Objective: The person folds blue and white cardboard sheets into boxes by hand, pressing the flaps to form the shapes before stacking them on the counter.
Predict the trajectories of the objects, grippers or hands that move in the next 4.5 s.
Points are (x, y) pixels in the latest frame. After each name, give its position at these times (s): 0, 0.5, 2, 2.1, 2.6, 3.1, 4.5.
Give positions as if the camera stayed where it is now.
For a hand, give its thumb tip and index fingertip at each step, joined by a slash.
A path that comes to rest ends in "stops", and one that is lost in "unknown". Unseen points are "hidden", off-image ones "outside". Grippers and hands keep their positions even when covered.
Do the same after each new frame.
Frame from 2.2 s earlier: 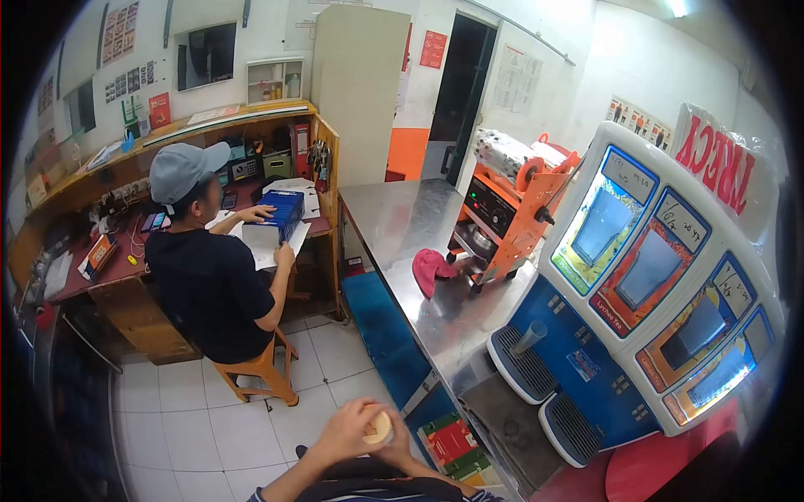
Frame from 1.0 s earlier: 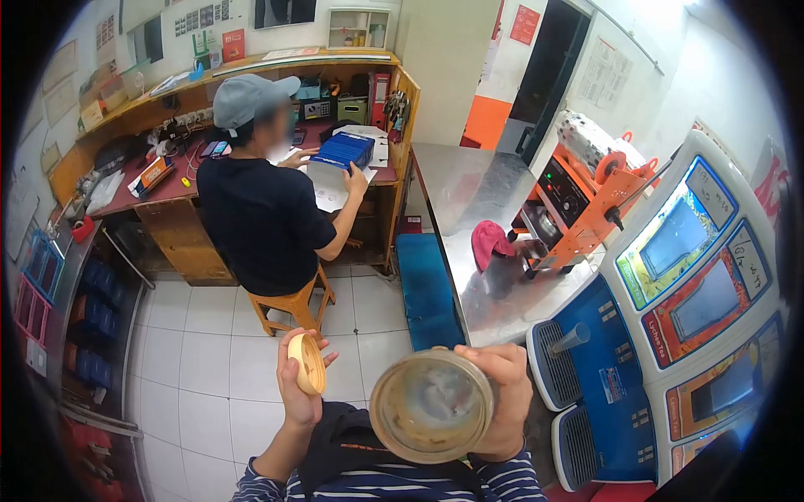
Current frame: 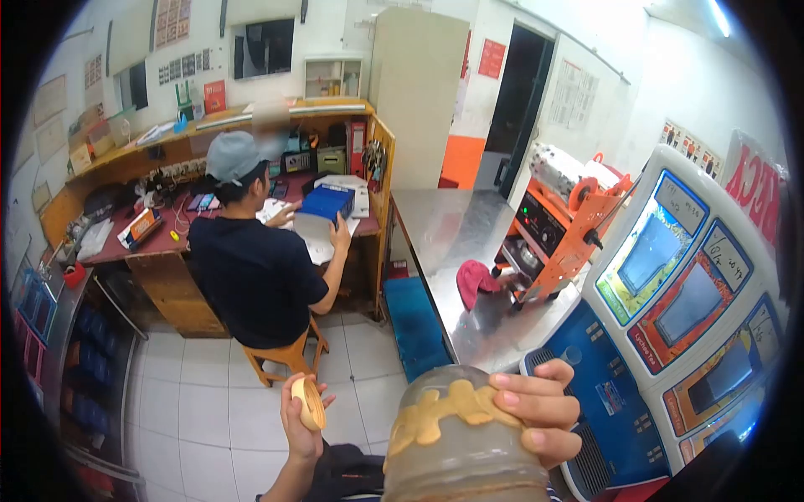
clear plastic jar with yellow decoration: (462, 439) (469, 417) (496, 437) (485, 438) hidden hidden hidden
yellow jar lid: (309, 404) (312, 403) (542, 441) (540, 436) hidden hidden hidden
left hand: (292, 397)/(302, 374) (297, 396)/(305, 374) (311, 437)/(306, 427) (248, 444)/(239, 440) (188, 474)/(189, 479) (117, 324)/(119, 337) (109, 208)/(113, 207)
right hand: (513, 451)/(526, 428) (533, 465)/(556, 444) (522, 434)/(542, 448) (520, 433)/(542, 452) (315, 376)/(327, 371) (166, 315)/(169, 317) (108, 210)/(111, 211)

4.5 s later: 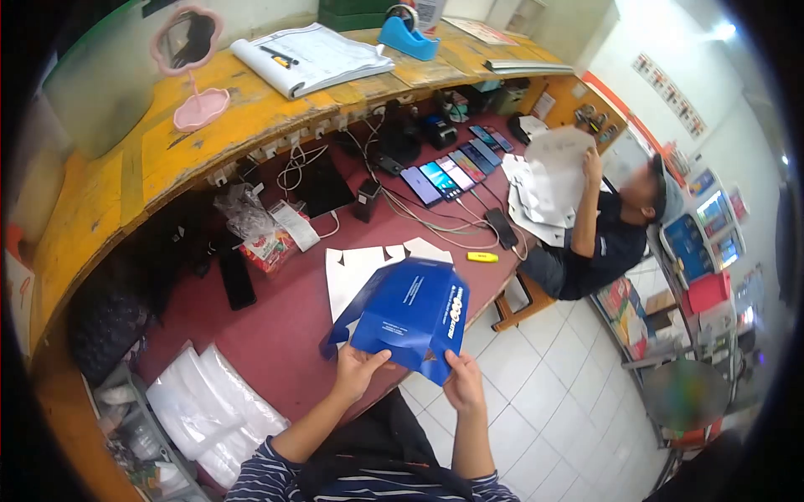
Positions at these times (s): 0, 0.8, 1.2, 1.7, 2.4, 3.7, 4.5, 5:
blue and orange cardboard box: (408, 314) (463, 393) (489, 379) (540, 430) (527, 440) (474, 378) (489, 368) (496, 407)
left hand: (384, 350)/(379, 332) (338, 388)/(388, 387) (446, 414)/(441, 406) (525, 401)/(526, 388) unknown
right hand: (454, 349)/(441, 342) (462, 435)/(481, 419) (462, 432)/(476, 411) (562, 450)/(561, 435) (545, 470)/(540, 460) (491, 419)/(503, 406) (524, 422)/(525, 417) (494, 425)/(515, 419)

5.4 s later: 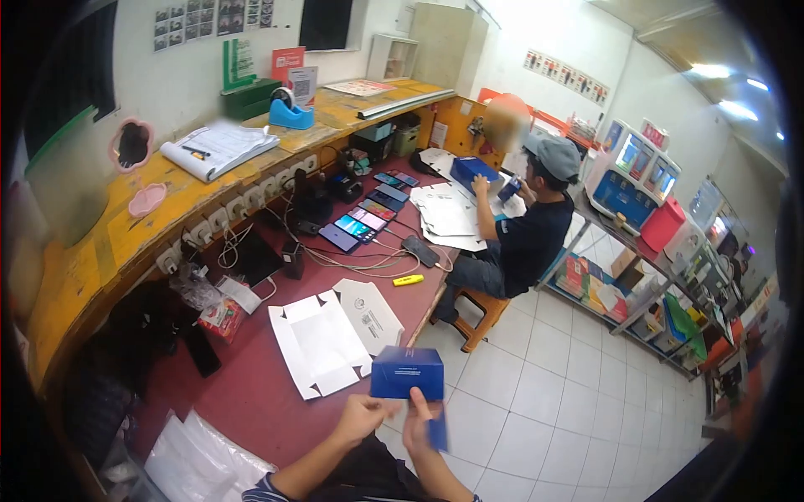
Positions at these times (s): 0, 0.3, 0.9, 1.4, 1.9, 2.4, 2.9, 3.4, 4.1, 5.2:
blue and orange cardboard box: (408, 376) (348, 393) (235, 396) stops
blue and orange cardboard box: hidden hidden (344, 343) (354, 346) (378, 361) (419, 368) (450, 373) (396, 424) (417, 391) (365, 366)
stack of flat white cardboard sheets: (333, 336) (333, 336) (345, 346) stops
left hand: (393, 405)/(388, 410) (311, 413)/(303, 392) (264, 422)/(248, 415) (354, 397)/(350, 382) (362, 385)/(361, 374) (412, 402)/(412, 386) (386, 387)/(392, 375) (334, 397)/(348, 389) (398, 421)/(396, 403) (363, 395)/(359, 378)
right hand: (411, 391)/(425, 376) (321, 432)/(317, 403) (398, 355)/(416, 339) (407, 414)/(416, 403) (404, 414)/(393, 413) (449, 403)/(453, 396) (400, 417)/(425, 400) (466, 421)/(448, 411) (426, 409)/(441, 399) (447, 389)/(429, 383)

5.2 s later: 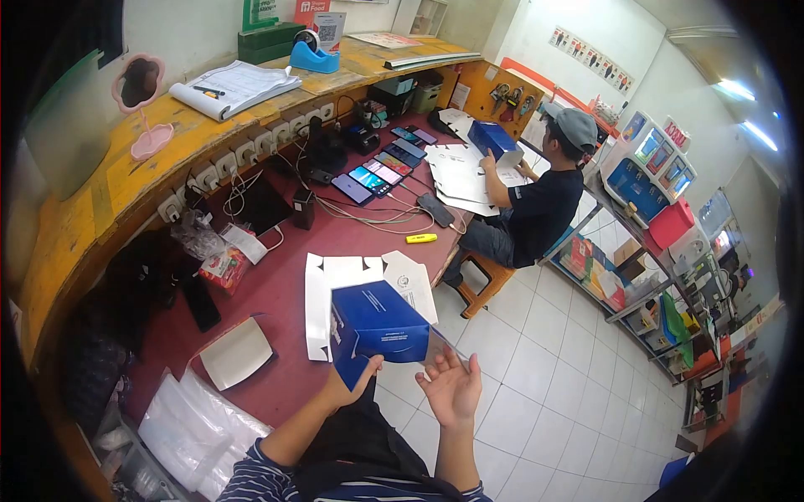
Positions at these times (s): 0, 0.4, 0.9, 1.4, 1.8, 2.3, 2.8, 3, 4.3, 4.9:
blue and orange cardboard box: (235, 354) (235, 354) (235, 354) (235, 354) (235, 354) (248, 342) (247, 359) (239, 351) (241, 352) (253, 342)
blue and orange cardboard box: (381, 326) (398, 327) (387, 345) (406, 334) (375, 323) (355, 312) (238, 357) (235, 350) (252, 360) (262, 348)
left hand: (377, 358)/(373, 340) (387, 360)/(383, 342) (383, 367)/(378, 346) (376, 358)/(376, 365) (296, 384)/(291, 382) (260, 385)/(258, 377) (261, 402)/(256, 393) (258, 405)/(254, 399) (239, 389)/(223, 379) (260, 378)/(246, 372)
right hand: (468, 357)/(450, 349) (412, 361)/(416, 353) (410, 359)/(415, 354) (407, 359)/(423, 345) (338, 338)/(349, 326) (324, 343)/(334, 337) (248, 408)/(247, 399) (245, 401)/(245, 394) (257, 332)/(262, 324) (325, 328)/(329, 316)

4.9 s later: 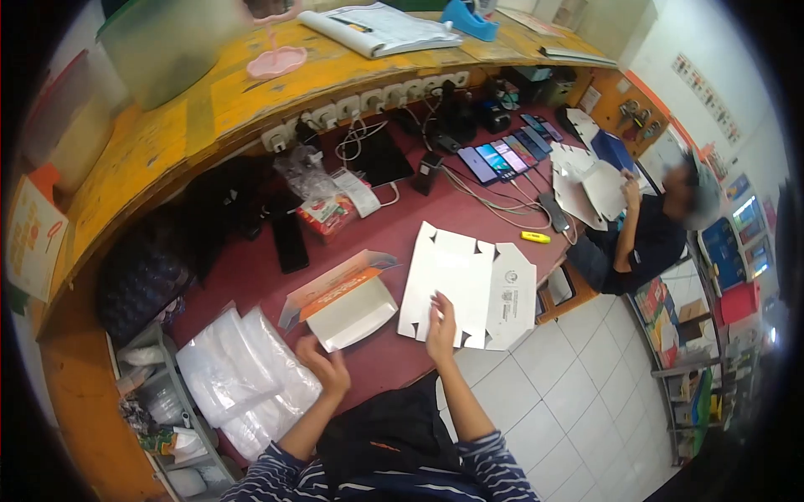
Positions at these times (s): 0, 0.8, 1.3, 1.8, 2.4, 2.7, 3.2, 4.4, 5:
blue and orange cardboard box: (465, 289) (485, 305) (525, 361) (566, 380) (566, 371) (529, 389) (546, 392) (541, 387) (525, 360)
left hand: (343, 344)/(330, 334) (485, 310)/(488, 310) (529, 389)/(533, 379) (524, 378)/(516, 380) (511, 364)/(521, 364) (483, 342)/(501, 354) (483, 363)/(487, 373) (494, 404)/(512, 395) (499, 383)/(500, 362)
right hand: (431, 308)/(437, 296) (475, 386)/(460, 382) (552, 401)/(561, 404) (532, 412)/(557, 401) (509, 409)/(530, 395) (475, 423)/(479, 402) (487, 418)/(513, 401) (532, 405)/(548, 393) (531, 390)/(538, 392)

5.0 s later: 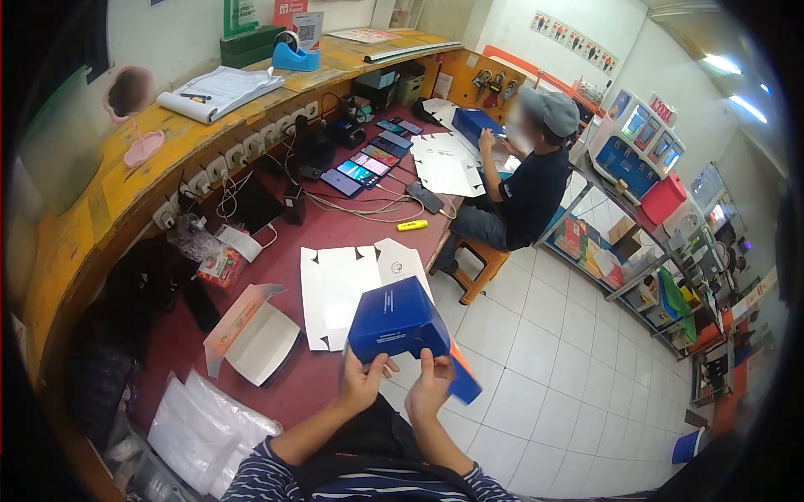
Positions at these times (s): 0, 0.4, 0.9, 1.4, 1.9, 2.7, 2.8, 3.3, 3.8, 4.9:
blue and orange cardboard box: (402, 326) (395, 315) (389, 326) (363, 348) (262, 350) (258, 343) (258, 339) (264, 332) (258, 342) (258, 342)
blue and orange cardboard box: hidden hidden hidden hidden (363, 293) (363, 293) (363, 293) (363, 293) (363, 293) (406, 302)
left hand: (383, 353)/(375, 334) (371, 339)/(382, 335) (368, 349)/(368, 359) (330, 369)/(305, 339) (253, 403)/(246, 389) (256, 398)/(257, 393) (257, 398)/(258, 393) (253, 388)/(252, 381) (296, 389)/(281, 374) (394, 332)/(394, 319)
right hand: (422, 351)/(431, 350) (403, 349)/(412, 338) (391, 351)/(404, 333) (328, 377)/(335, 356) (258, 398)/(255, 395) (257, 389)/(261, 385) (259, 386)/(262, 383) (258, 383)/(262, 383) (285, 353)/(283, 343) (468, 347)/(456, 343)

